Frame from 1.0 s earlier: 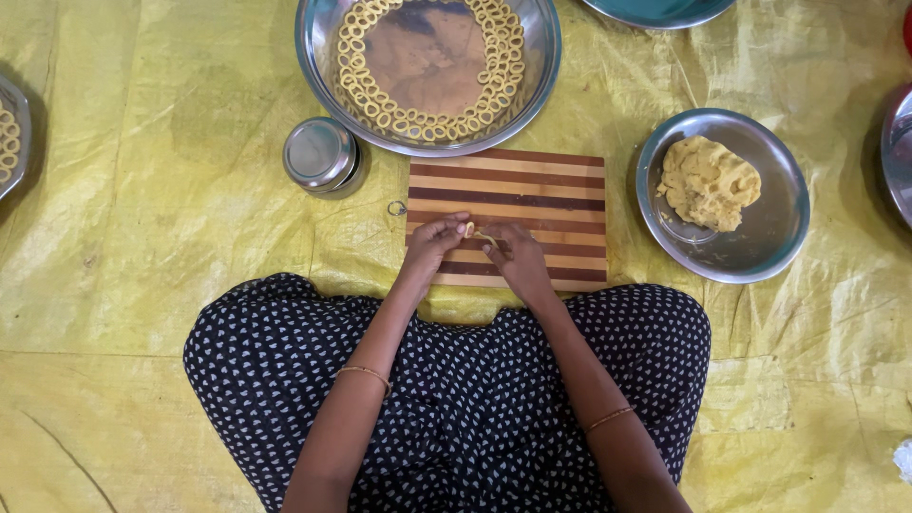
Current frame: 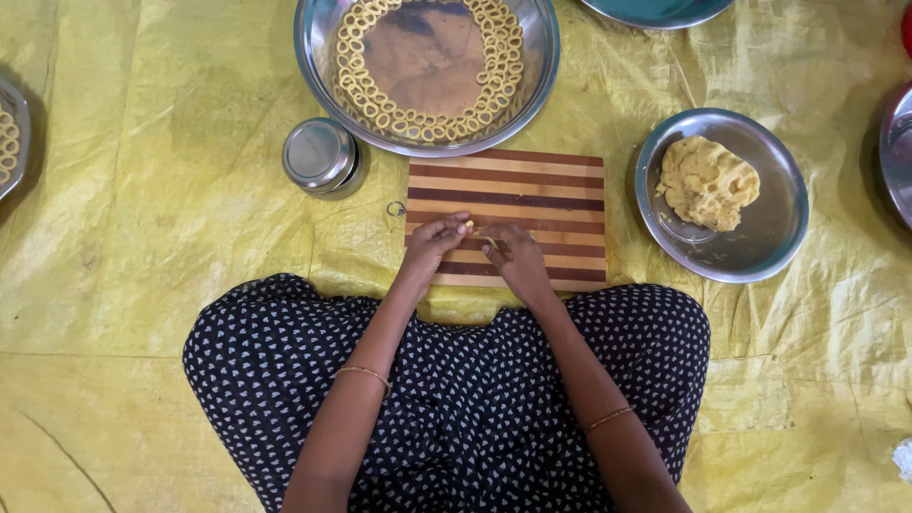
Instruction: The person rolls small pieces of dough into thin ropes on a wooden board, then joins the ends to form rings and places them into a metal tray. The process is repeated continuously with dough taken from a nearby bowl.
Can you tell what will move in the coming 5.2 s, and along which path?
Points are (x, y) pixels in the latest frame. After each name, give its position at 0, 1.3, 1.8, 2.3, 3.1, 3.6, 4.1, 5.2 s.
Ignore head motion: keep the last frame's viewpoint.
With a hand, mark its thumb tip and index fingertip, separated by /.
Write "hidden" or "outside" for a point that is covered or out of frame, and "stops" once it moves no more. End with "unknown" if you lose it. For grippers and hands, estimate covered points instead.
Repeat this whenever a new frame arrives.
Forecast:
small dough ring: (469, 227) (458, 232) (457, 233) (474, 236) (478, 241) (480, 239) (480, 247) (476, 240)
short thin dough rope: (489, 239) (488, 240) (489, 240) (505, 264) stops
left hand: (467, 228)/(471, 227) (457, 215)/(469, 223) (456, 215)/(467, 221) (472, 230)/(480, 225) (475, 239)/(478, 235) (478, 239)/(480, 231) (476, 245)/(474, 240) (456, 213)/(461, 219)

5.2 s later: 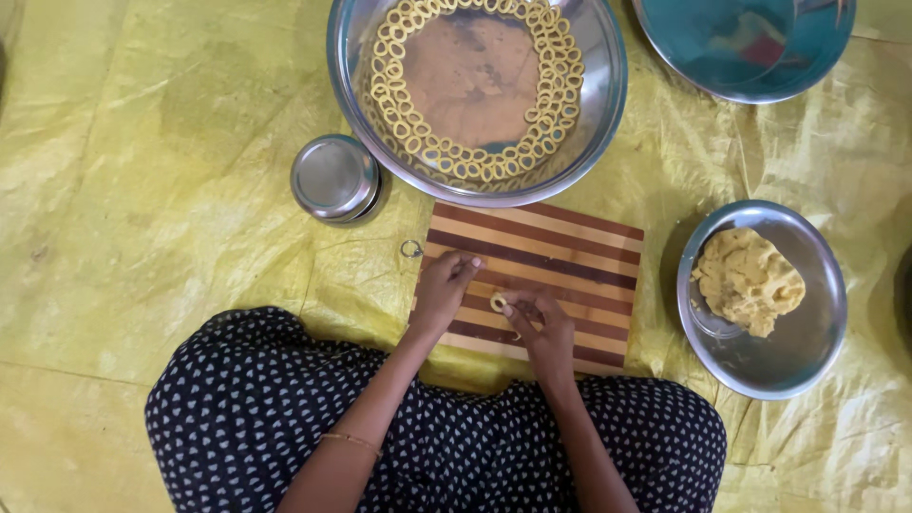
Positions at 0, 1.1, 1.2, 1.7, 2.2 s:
small dough ring: (499, 302) (533, 124) stops
right hand: (506, 308)/(507, 297) (544, 120)/(533, 113) (546, 119)/(534, 114) (552, 120)/(538, 115) (573, 125)/(565, 115)

